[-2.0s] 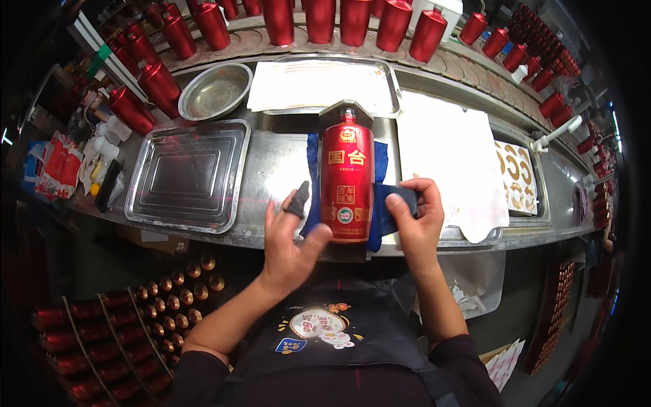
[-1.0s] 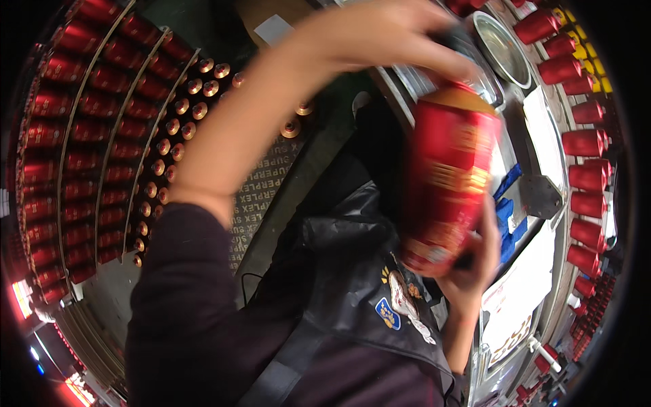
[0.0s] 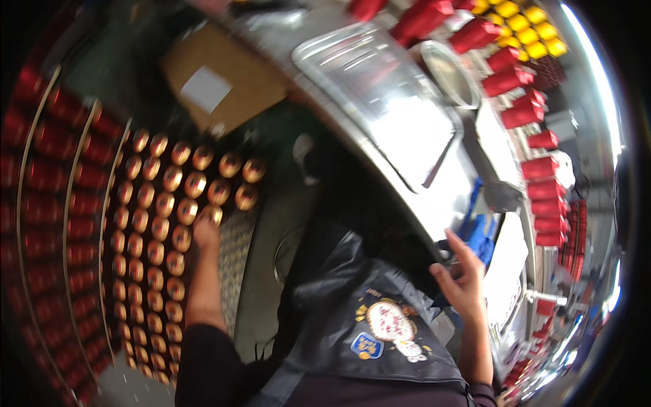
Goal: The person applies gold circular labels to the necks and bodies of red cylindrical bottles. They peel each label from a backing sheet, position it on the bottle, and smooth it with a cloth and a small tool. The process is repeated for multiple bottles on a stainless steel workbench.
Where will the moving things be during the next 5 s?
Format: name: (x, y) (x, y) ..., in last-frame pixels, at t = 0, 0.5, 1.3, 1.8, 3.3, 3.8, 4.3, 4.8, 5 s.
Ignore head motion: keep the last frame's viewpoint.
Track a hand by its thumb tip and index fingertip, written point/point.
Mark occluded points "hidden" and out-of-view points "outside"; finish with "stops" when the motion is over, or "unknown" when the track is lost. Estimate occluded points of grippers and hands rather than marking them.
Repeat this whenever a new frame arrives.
plain red bottle: (366, 8) (366, 8) (408, 9) (484, 165) (498, 216) stops
small dark blue scraper: (448, 256) (476, 264) (491, 262) (492, 263) (493, 309) (492, 300) (491, 300) (494, 308) (500, 315)
white backing sheets with gold ring labels: (511, 301) (511, 301) (511, 301) (511, 301) (510, 295) (511, 291) (508, 288) (508, 291) (510, 298)
left hand: (214, 218)/(210, 211) (249, 91)/(243, 81) outside (515, 108)/(499, 109) (528, 317)/(543, 263) (524, 307)/(533, 274) (523, 296)/(528, 266) (523, 296)/(527, 272) (522, 294)/(524, 277)
right hand: (435, 269)/(449, 233) (466, 279)/(479, 248) (488, 265)/(495, 247) (488, 262)/(498, 237) (500, 304)/(499, 303) (499, 297)/(500, 294) (494, 296)/(493, 299) (499, 303)/(498, 305) (506, 308)/(504, 311)

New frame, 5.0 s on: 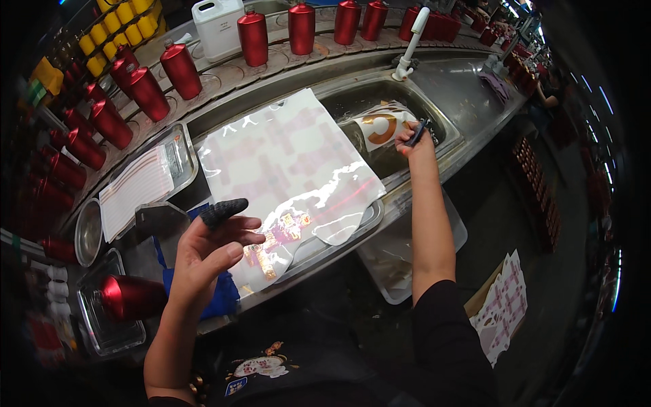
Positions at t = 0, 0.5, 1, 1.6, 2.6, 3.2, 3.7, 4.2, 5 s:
small dark blue scraper: (417, 134) (444, 111) (342, 89) (66, 202) (177, 337) (161, 320) (170, 353) (181, 365) (189, 364)
white backing sheets with gold ring labels: (384, 124) (401, 94) (284, 66) (64, 197) (129, 295) (109, 310) (120, 298) (108, 314) (107, 314)
gold C-shaped label: hidden hidden hidden hidden (100, 299) (80, 304) (93, 298) (89, 304) (89, 304)
left hand: (241, 248)/(243, 205) (355, 113)/(354, 130) (229, 52)/(230, 53) (36, 231)/(43, 218) (104, 320)/(101, 310) (92, 323)/(86, 311) (95, 317)/(86, 312) (120, 326)/(114, 327) (116, 326)/(113, 328)
right hand: (409, 120)/(412, 125) (434, 86)/(438, 95) (321, 54)/(318, 59) (49, 189)/(53, 196) (157, 324)/(155, 295) (141, 302)/(141, 288) (148, 332)/(133, 310) (174, 356)/(157, 344) (177, 351)/(162, 342)

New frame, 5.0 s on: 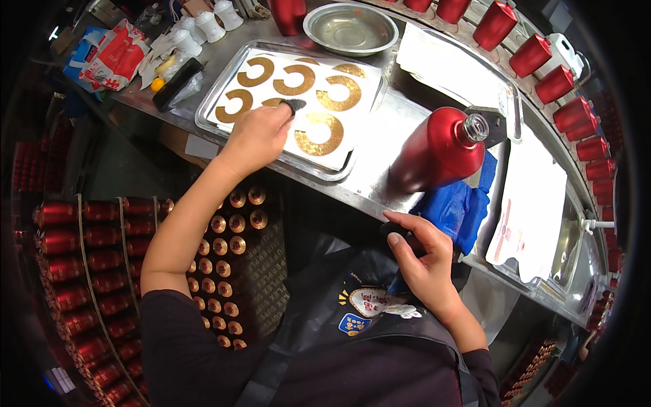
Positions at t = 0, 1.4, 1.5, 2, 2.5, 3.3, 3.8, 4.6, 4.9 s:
small dark blue scraper: (401, 263) (404, 272) (398, 263) (371, 226) (364, 219) (400, 216) (417, 33) (343, 55) (398, 37)
white backing sheets with gold ring labels: (295, 104) (288, 101) (288, 101) (291, 101) (289, 101) (291, 103) (309, 109) stops
left hand: (288, 124)/(279, 121) (337, 155)/(336, 139) (330, 156)/(332, 142) (332, 160)/(338, 151) (333, 160)/(325, 147) (306, 101)/(298, 97) (235, 77)/(228, 75) (238, 87)/(231, 86) (233, 89)/(226, 89)
right hand: (396, 237)/(390, 214) (400, 236)/(393, 217) (392, 225)/(382, 207) (354, 186)/(349, 164) (348, 181)/(344, 155) (402, 219)/(389, 171) (385, 19)/(378, 19) (304, 52)/(312, 62) (368, 15)/(375, 15)

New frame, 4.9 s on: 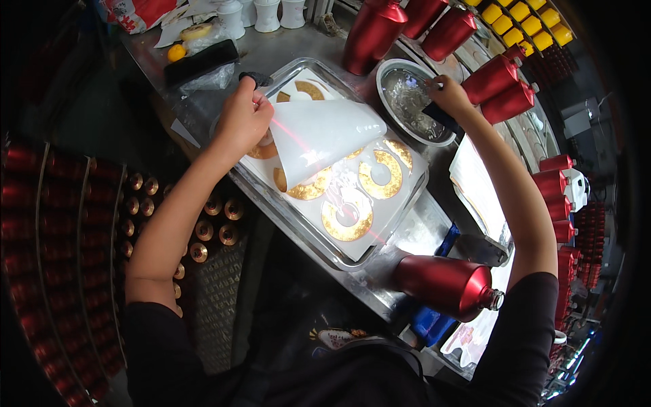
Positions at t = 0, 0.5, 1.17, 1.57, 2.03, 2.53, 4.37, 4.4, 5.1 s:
small dark blue scraper: (444, 118) (431, 118) (462, 166) (465, 182) (452, 155) (457, 129) (457, 154) (457, 154) (466, 133)
left hand: (267, 104)/(258, 101) (256, 92)/(247, 93) (356, 242)/(352, 228) (350, 242)/(354, 231) (353, 244)/(360, 240) (380, 85)/(360, 86) (359, 97)/(348, 91) (359, 97)/(348, 91) (381, 82)/(372, 78)
right hand: (429, 84)/(434, 85) (413, 94)/(420, 99) (433, 129)/(429, 139) (439, 144)/(436, 151) (441, 123)/(445, 123) (439, 117)/(447, 116) (444, 127)/(450, 126) (444, 127)/(450, 126) (452, 117)/(455, 117)

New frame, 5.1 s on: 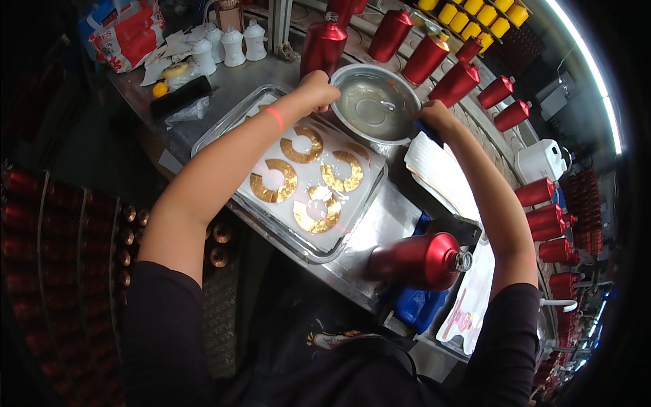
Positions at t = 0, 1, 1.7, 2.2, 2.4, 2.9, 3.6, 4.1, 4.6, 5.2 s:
plain red bottle: (415, 261) (415, 261) (415, 261) (415, 261) (415, 261) (415, 261) (415, 261) (415, 261) (428, 251) (427, 252)
small dark blue scraper: (427, 130) (457, 183) (476, 314) (457, 327) (454, 333) (377, 346) (414, 337) (454, 284) (459, 262) (464, 251)
gold C-shaped label: (265, 121) (265, 121) (267, 117) (268, 112) (270, 112) (328, 151) (434, 302) (436, 260) (433, 256) (437, 263)
left hand: (337, 97)/(328, 95) (251, 126)/(238, 113) (250, 118)/(237, 101) (248, 104)/(245, 102) (254, 92)/(249, 85) (306, 128)/(287, 123) (408, 269)/(409, 234) (410, 277)/(397, 227) (424, 271)/(422, 220) (432, 252)/(425, 219)
right hand: (410, 118)/(415, 117) (447, 143)/(446, 129) (485, 282)/(487, 269) (468, 295)/(470, 283) (467, 300)/(470, 285) (370, 309)/(358, 293) (432, 303)/(452, 278) (467, 253)/(469, 218) (448, 261)/(475, 223) (452, 258)/(477, 220)

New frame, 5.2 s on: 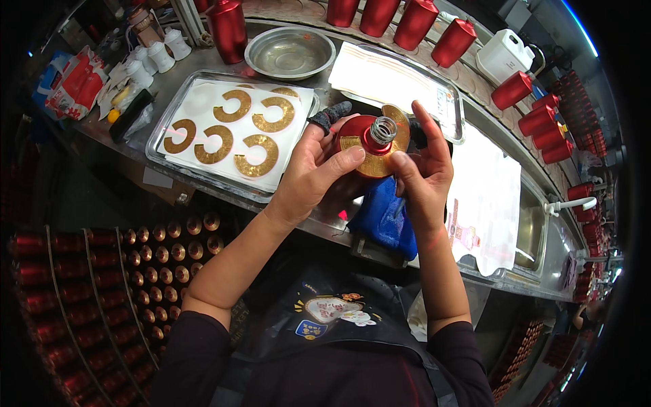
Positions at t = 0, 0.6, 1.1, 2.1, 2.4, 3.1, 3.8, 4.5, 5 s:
plain red bottle: (364, 155) (364, 153) (364, 154) (364, 153) (365, 151) (353, 149) (353, 155) (353, 163) (350, 165)
small dark blue scraper: (412, 142) (411, 144) (414, 148) (411, 147) (411, 144) (403, 171) (395, 196) (399, 191) (388, 199)
gold C-shaped label: (374, 161) (371, 160) (370, 161) (377, 162) (373, 158) (354, 149) (355, 158) (351, 169) (348, 175)
left hand: (361, 149)/(354, 123) (359, 147)/(350, 125) (354, 141)/(345, 130) (378, 207)/(358, 151) (365, 177)/(347, 138) (366, 190)/(364, 167) (362, 189)/(352, 116) (339, 187)/(358, 117) (352, 170)/(353, 129)
right hand: (395, 152)/(416, 106) (391, 153)/(410, 106) (387, 153)/(408, 103) (386, 157)/(410, 106) (386, 153)/(408, 106) (396, 123)/(393, 95) (379, 147)/(393, 104) (395, 149)/(409, 117) (369, 165)/(372, 135)

